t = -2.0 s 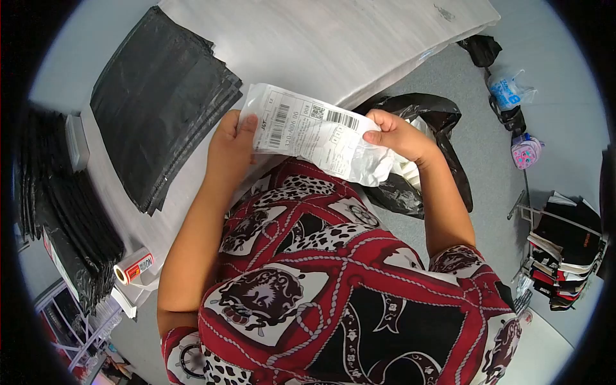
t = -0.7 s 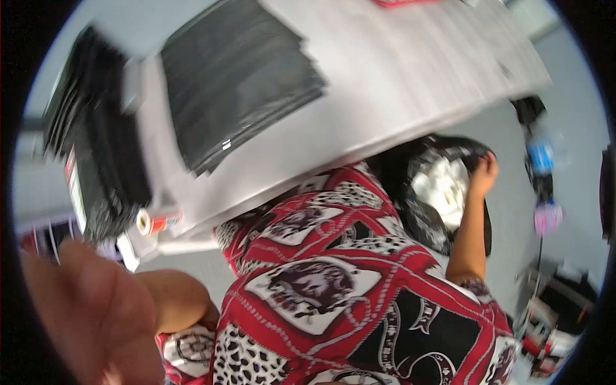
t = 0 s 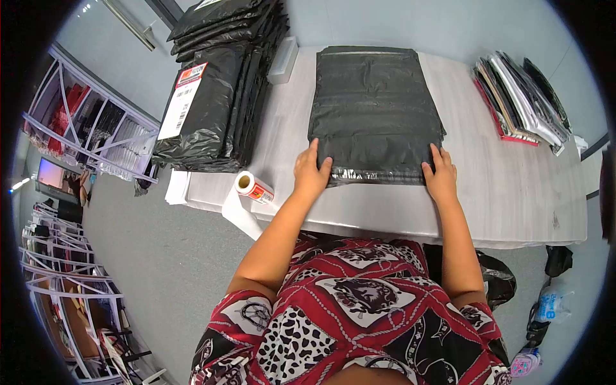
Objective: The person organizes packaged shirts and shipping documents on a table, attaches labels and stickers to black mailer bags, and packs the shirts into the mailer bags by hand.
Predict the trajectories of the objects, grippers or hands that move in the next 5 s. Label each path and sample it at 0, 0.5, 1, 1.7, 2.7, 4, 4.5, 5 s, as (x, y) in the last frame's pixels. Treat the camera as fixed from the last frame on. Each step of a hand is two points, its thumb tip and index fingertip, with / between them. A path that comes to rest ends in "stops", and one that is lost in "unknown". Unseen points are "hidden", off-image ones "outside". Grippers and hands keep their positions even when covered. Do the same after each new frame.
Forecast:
black shirt in clear bag with stickers: (545, 89) (545, 89) (545, 89) (545, 89) (545, 89) (564, 83) (530, 88) (517, 77)
bagged black shirt with white lettering: hidden hidden hidden (540, 101) (540, 101) (554, 94) (526, 117) (517, 101)
folded white shipping document: hidden hidden hidden hidden hidden (564, 75) (523, 74) (508, 56)
left hand: (329, 161)/(314, 141) (335, 157)/(328, 140) (321, 145)/(316, 130) (324, 145)/(317, 134) (508, 54)/(513, 49) (557, 65)/(563, 67) (521, 72)/(526, 70) (505, 60)/(515, 53)
right hand: (425, 165)/(433, 146) (431, 157)/(438, 141) (472, 139)/(479, 125) (510, 179)/(517, 175) (563, 170)/(572, 163) (581, 116)/(580, 104) (551, 146)/(550, 145) (529, 131)/(532, 131)

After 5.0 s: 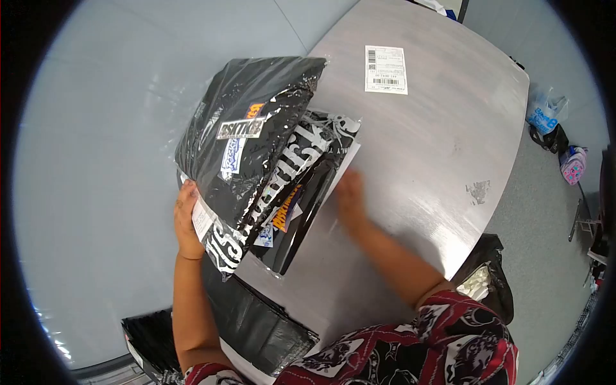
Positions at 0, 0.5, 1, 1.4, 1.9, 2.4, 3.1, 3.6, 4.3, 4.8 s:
black shirt in clear bag with stickers: (248, 130) (251, 130) (238, 126) (172, 163) (92, 230) (316, 365) (331, 350) (334, 380) (307, 358) (316, 367)
bagged black shirt with white lettering: (279, 183) (267, 191) (231, 362) stops
black mailer bag: (255, 322) (255, 322) (255, 322) (255, 322) (255, 322) (255, 322) (255, 322) (245, 326) (240, 327) (260, 339)
white barcode shipping label: (386, 69) (384, 70) (403, 249) (395, 248) stops
folded white shipping document: (201, 214) (201, 212) (201, 227) (202, 242) (204, 266) hidden hidden hidden hidden hidden
left hand: (209, 209)/(195, 191) (190, 225)/(193, 188) (218, 191)/(196, 176) (261, 195)/(235, 157) unknown
right hand: (332, 183)/(336, 168) (396, 97)/(392, 89) (408, 220)/(406, 215) (430, 239)/(431, 229) (419, 309)/(412, 289) outside/(311, 362) (346, 372)/(341, 365) outside (316, 382)/(308, 377) (328, 361)/(324, 353)

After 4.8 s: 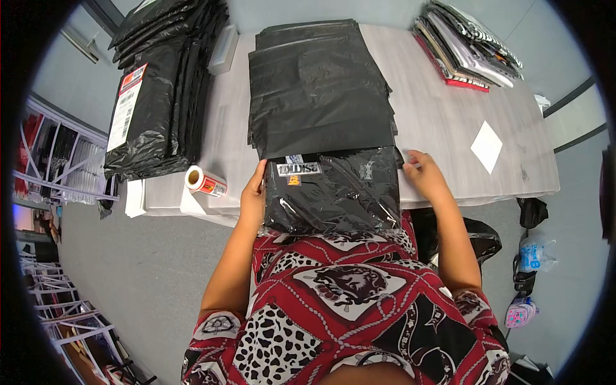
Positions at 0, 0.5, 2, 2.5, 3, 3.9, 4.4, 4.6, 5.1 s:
black mailer bag: (322, 101) (334, 149) (336, 114) (345, 117) (338, 112) (341, 129) (339, 131) (344, 129) (337, 129)
left hand: (272, 177)/(267, 159) (280, 253)/(283, 247) (293, 196)/(295, 198) (292, 198)/(295, 200) (286, 199)/(288, 200) (277, 186)/(280, 175) (280, 186)/(286, 181) (280, 181)/(285, 177) (279, 181)/(284, 175)
right hand: (406, 165)/(410, 154) (415, 241)/(414, 238) (367, 164)/(360, 152) (297, 191)/(299, 188) (531, 183)/(526, 177) (473, 246)/(479, 246) (484, 203)/(491, 189) (352, 198)/(348, 170) (412, 171)/(401, 149)

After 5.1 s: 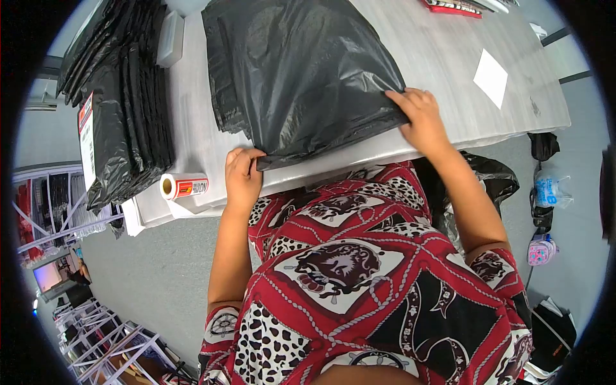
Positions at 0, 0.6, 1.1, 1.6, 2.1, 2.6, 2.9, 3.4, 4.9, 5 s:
black mailer bag: (313, 82) (313, 76) (302, 59) (302, 59) (302, 59) (302, 59) (302, 59) (304, 55) (305, 91) (302, 92)
white barcode shipping label: (491, 78) (491, 78) (490, 74) (468, 90) (421, 85) (270, 218) (196, 176) (199, 133) (199, 133) (224, 131)
white packing slip: hidden hidden hidden hidden hidden (307, 152) (358, 73) (323, 107) hidden hidden
left hand: (256, 161)/(259, 153) (261, 153)/(249, 137) (262, 125)/(245, 100) (303, 95)/(303, 72) (428, 68)/(417, 61) (268, 143)/(245, 157) (153, 142)/(153, 144) (282, 155)/(282, 143) (217, 88)/(207, 70) (203, 107)/(200, 95)
right hand: (409, 116)/(389, 92) (402, 101)/(404, 76) (481, 82)/(489, 76) (480, 78)/(487, 71) (453, 71)/(458, 66) (346, 109)/(354, 102) (398, 69)/(403, 69) (355, 103)/(364, 94) (345, 43)/(348, 39) (347, 46)/(350, 40)

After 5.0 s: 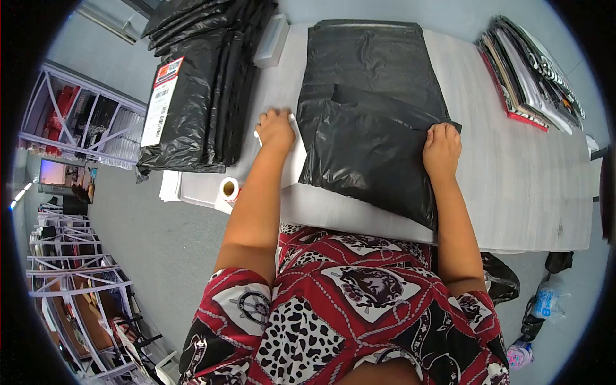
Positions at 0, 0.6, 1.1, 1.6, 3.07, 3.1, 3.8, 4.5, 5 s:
black mailer bag: (375, 154) (422, 165) (422, 165) (422, 165) (401, 177) (398, 178) (381, 196) stops
white barcode shipping label: (292, 154) (318, 204) (383, 161) (393, 129) (420, 149) stops
white label backing paper: hidden hidden (286, 162) hidden (276, 116) stops
roll of red stickers: (231, 191) (231, 191) (231, 191) (231, 191) (241, 190) (242, 188) (260, 188) (256, 191) (254, 192)
left hand: (284, 127)/(285, 113) (327, 167)/(319, 154) (287, 171)/(280, 156) (323, 101)/(316, 67) (221, 203)/(230, 191) (213, 203)/(222, 192) (250, 207)/(247, 196) (246, 207)/(243, 197) (244, 207)/(243, 198)
right hand: (430, 133)/(434, 129) (331, 184)/(334, 160) (434, 176)/(444, 173) (426, 133)/(432, 136) (470, 154)/(484, 134) (464, 152)/(476, 132) (262, 204)/(263, 186) (262, 200)/(261, 185) (261, 197)/(260, 187)

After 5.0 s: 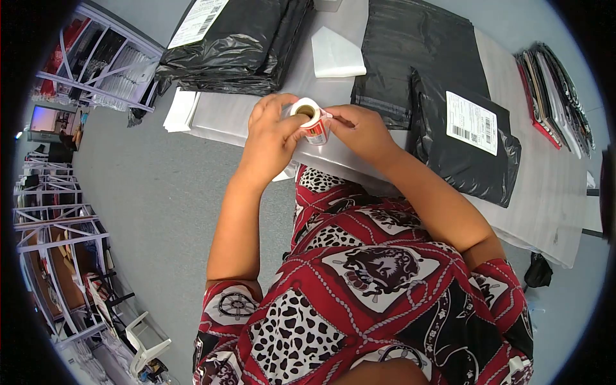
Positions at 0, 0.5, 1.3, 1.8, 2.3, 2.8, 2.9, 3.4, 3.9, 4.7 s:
bagged black shirt with white lettering: (583, 105) (583, 105) (583, 105) (583, 105) (583, 105) (583, 105) (583, 105) (583, 105) (569, 83) hidden
black mailer bag: (464, 140) (464, 140) (454, 144) (454, 146) (524, 172) (529, 197) stops
white barcode shipping label: (472, 123) (472, 123) (472, 123) (472, 123) (544, 169) (547, 198) stops
red warning sticker: (325, 117) (398, 98) (508, 137) (502, 126) (549, 211) (545, 231) stops
folded white shipping document: hidden hidden hidden hidden hidden hidden hidden (577, 83) (560, 64) (544, 109)
left hand: (302, 131)/(306, 119) (395, 156)/(392, 105) (420, 138)/(411, 108) (423, 149)/(411, 122) (479, 145)/(469, 111) (419, 133)/(422, 124) (425, 134)/(429, 129) (423, 135)/(429, 130) (417, 132)/(423, 129) (474, 118)/(478, 107)
right hand: (329, 123)/(325, 113) (416, 98)/(418, 61) (503, 133)/(507, 133) (493, 123)/(512, 117) (553, 203)/(558, 211) (548, 235)/(550, 242) (555, 244)/(558, 251) (578, 166)/(586, 168) (561, 72)/(560, 73) unknown

